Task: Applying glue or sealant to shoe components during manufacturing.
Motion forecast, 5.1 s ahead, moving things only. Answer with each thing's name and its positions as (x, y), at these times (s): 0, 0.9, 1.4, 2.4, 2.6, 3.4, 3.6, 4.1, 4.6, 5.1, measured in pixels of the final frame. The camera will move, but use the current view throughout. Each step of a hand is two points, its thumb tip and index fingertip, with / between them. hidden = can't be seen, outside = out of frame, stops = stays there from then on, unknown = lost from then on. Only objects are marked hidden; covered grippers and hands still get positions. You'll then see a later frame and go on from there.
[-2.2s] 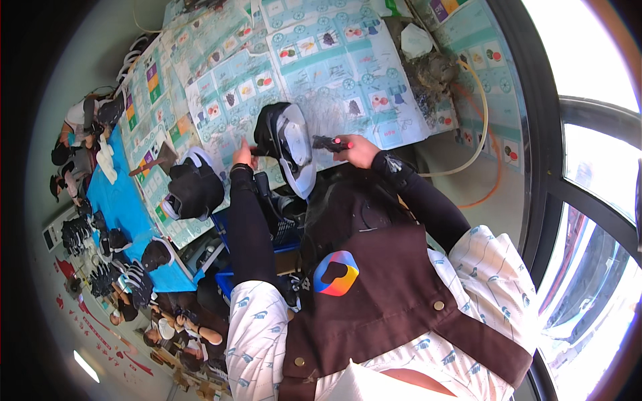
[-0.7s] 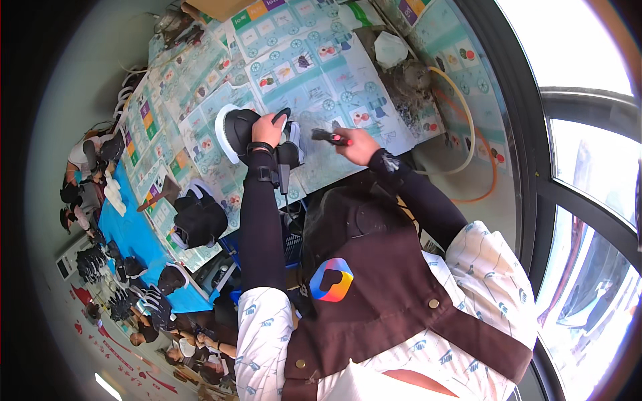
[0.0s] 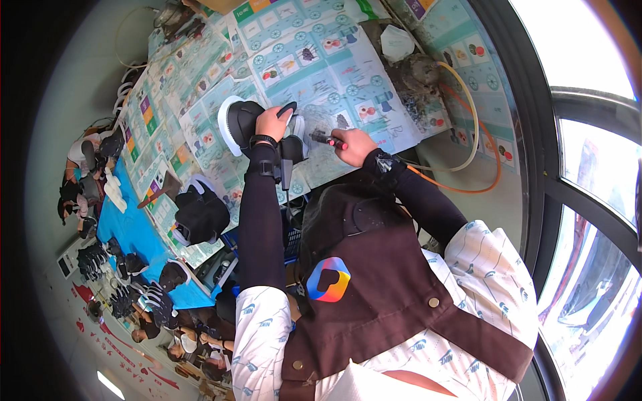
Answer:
black shoe upper with white trim: (253, 128) (244, 119) (245, 142) (255, 164) (255, 162) (257, 169) (258, 168) (260, 177) (263, 169) (264, 162)
glue spray gun with red knob: (329, 139) (313, 129) (313, 141) (310, 150) (311, 155) (366, 110) (366, 110) (366, 110) (366, 110) (362, 101)
left hand: (292, 107)/(284, 109) (283, 109)/(277, 107) (274, 139)/(268, 136) (286, 170)/(278, 166) (286, 169)/(278, 164) (235, 199)/(233, 191) (236, 197)/(235, 187) (229, 206)/(228, 195) (233, 198)/(236, 193) (234, 179)/(240, 177)
right hand: (339, 144)/(335, 139) (325, 135)/(323, 130) (322, 141)/(321, 139) (321, 151)/(318, 148) (324, 159)/(323, 153) (310, 141)/(317, 122) (279, 152)/(291, 129) (281, 138)/(284, 131) (299, 137)/(298, 138) (370, 109)/(370, 98)

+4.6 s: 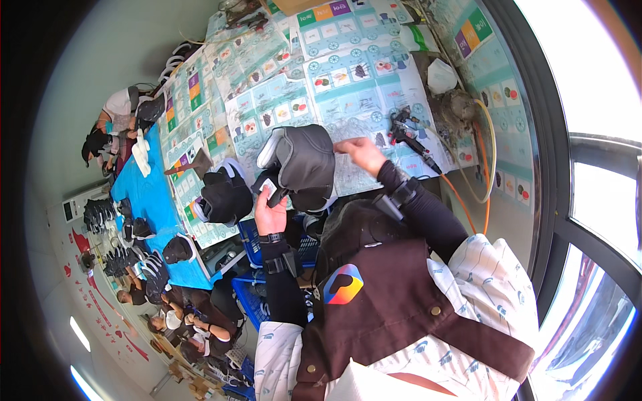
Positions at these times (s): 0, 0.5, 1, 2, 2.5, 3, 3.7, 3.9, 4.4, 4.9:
black shoe upper with white trim: (299, 166) (302, 160) (308, 150) (304, 147) (302, 140) (297, 140) (306, 143) (306, 145) (307, 153) (271, 186)
glue spray gun with red knob: (404, 132) (401, 125) (367, 139) (382, 145) (387, 147) (382, 156) (385, 141) (385, 139) (388, 148) (378, 127)
left hand: (264, 186)/(268, 182) (268, 170)/(273, 170) (278, 156)/(283, 155) (267, 159)/(270, 154) (260, 151)/(263, 146) (262, 138)/(263, 130) (273, 143)/(273, 139) (272, 146)/(273, 143) (271, 154)/(272, 147) (250, 208)/(253, 203)
right hand: (340, 144)/(337, 145) (406, 133)/(408, 123) (369, 153)/(367, 145) (391, 153)/(385, 146) (396, 153)/(388, 147) (395, 158)/(383, 152) (396, 149)/(386, 142) (396, 148)/(386, 142) (401, 152)/(390, 145) (383, 133)/(382, 123)

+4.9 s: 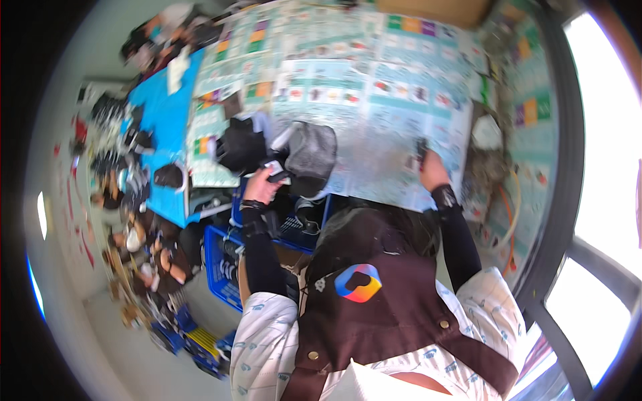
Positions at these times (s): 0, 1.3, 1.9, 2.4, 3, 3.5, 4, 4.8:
black shoe upper with white trim: (306, 156) (185, 205) (186, 207) (176, 203) stops
glue spray gun with red knob: (422, 153) (431, 168) stops
black shoe upper with white trim: (241, 145) (241, 145) (241, 145) (241, 145) (240, 143) (225, 137) (337, 178) (345, 191)
left hand: (272, 166)/(277, 162) (180, 204)/(185, 206) (176, 205)/(182, 207) (177, 199)/(178, 204) (222, 157)/(212, 153) (206, 154)/(198, 147) (303, 164)/(292, 149) (318, 165)/(324, 168)
right hand: (422, 160)/(425, 151) (372, 155)/(370, 146) (370, 153)/(369, 145) (382, 160)/(381, 154) (353, 169)/(353, 158) (353, 187)/(351, 169) (347, 159)/(332, 138) (354, 165)/(358, 166)

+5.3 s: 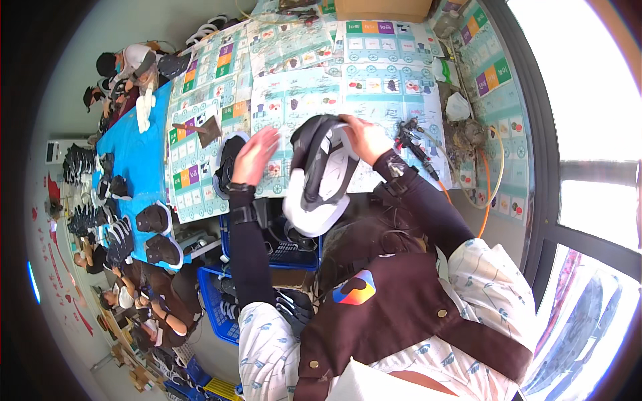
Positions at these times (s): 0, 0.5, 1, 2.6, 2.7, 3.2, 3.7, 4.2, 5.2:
glue spray gun with red knob: (410, 140) (410, 140) (407, 129) (398, 135) (393, 145) (398, 147) (388, 163) (396, 154) (380, 162)
black shoe upper with white trim: (321, 170) (322, 145) (325, 149) (331, 138) (330, 140) (333, 143) (331, 150) (331, 152) (314, 168)
left hand: (268, 139)/(279, 128) (296, 147)/(302, 145) (306, 136)/(307, 131) (323, 121)/(316, 116) (325, 121)/(318, 115) (327, 126)/(320, 118) (326, 136)/(319, 125) (327, 139)/(320, 128) (308, 154)/(298, 145)
right hand: (347, 130)/(343, 119) (361, 155)/(365, 154) (406, 144)/(407, 135) (393, 147)/(393, 144) (392, 153)/(393, 150) (395, 163)/(393, 160) (388, 171)/(387, 169) (392, 168)/(391, 165) (381, 172)/(377, 168)

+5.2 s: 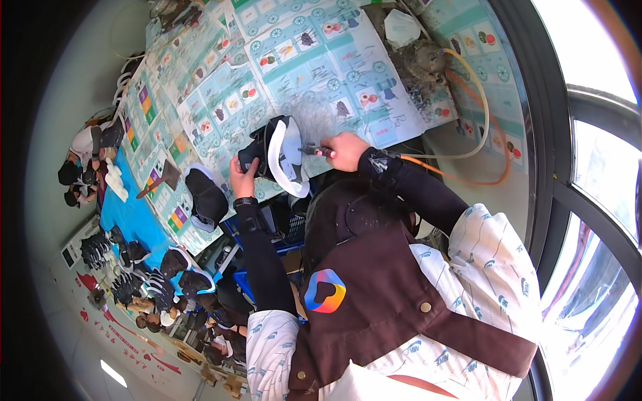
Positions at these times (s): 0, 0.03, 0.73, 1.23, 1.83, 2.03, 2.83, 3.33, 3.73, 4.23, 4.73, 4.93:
glue spray gun with red knob: (318, 150) (317, 154) (318, 161) (323, 162) (343, 134) (337, 134) (315, 153) (321, 150) (326, 150) (328, 145) (334, 135) (358, 116)
left hand: (256, 156)/(243, 151) (255, 157)/(243, 153) (254, 158)/(244, 153) (256, 157)/(243, 145) (251, 126)/(254, 125) (244, 125)/(247, 123) (249, 135)/(252, 135) (251, 135)/(253, 135) (251, 135)/(252, 134) (251, 136)/(251, 135) (257, 137)/(254, 134) (285, 155)/(280, 148)
right hand: (330, 151)/(326, 146) (330, 153)/(326, 148) (331, 163)/(327, 159) (335, 165)/(330, 159) (351, 145)/(347, 138) (346, 143)/(343, 138) (325, 152)/(324, 148) (330, 159)/(327, 155) (335, 154)/(332, 150) (336, 149)/(336, 145) (342, 149)/(337, 140) (362, 131)/(358, 123)

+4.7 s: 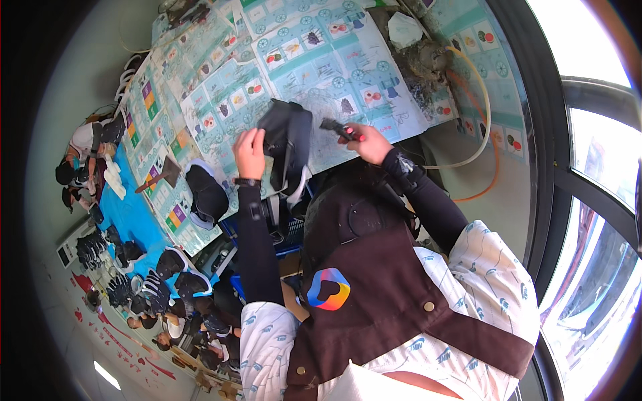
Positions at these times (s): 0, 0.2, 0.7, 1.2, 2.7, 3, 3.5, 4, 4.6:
glue spray gun with red knob: (340, 129) (364, 110) (367, 117) (344, 122) (330, 135) (342, 117) (328, 119) (336, 117) (330, 129)
black shoe upper with white trim: (287, 145) (286, 140) (253, 156) (267, 119) (259, 127) (228, 104) (263, 104) (266, 104) (261, 123)
left hand: (262, 130)/(258, 127) (290, 148)/(286, 140) (232, 149)/(226, 150) (297, 95)/(287, 95) (282, 104)/(276, 103) (252, 102)/(247, 92) (294, 97)/(290, 95) (299, 97)/(294, 97) (295, 134)/(285, 128)
right hand: (348, 143)/(343, 134) (368, 125)/(364, 117) (377, 131)/(371, 125) (353, 130)/(350, 124) (336, 143)/(332, 136) (349, 131)/(343, 122) (339, 124)/(338, 120) (346, 124)/(344, 119) (341, 134)/(339, 131)

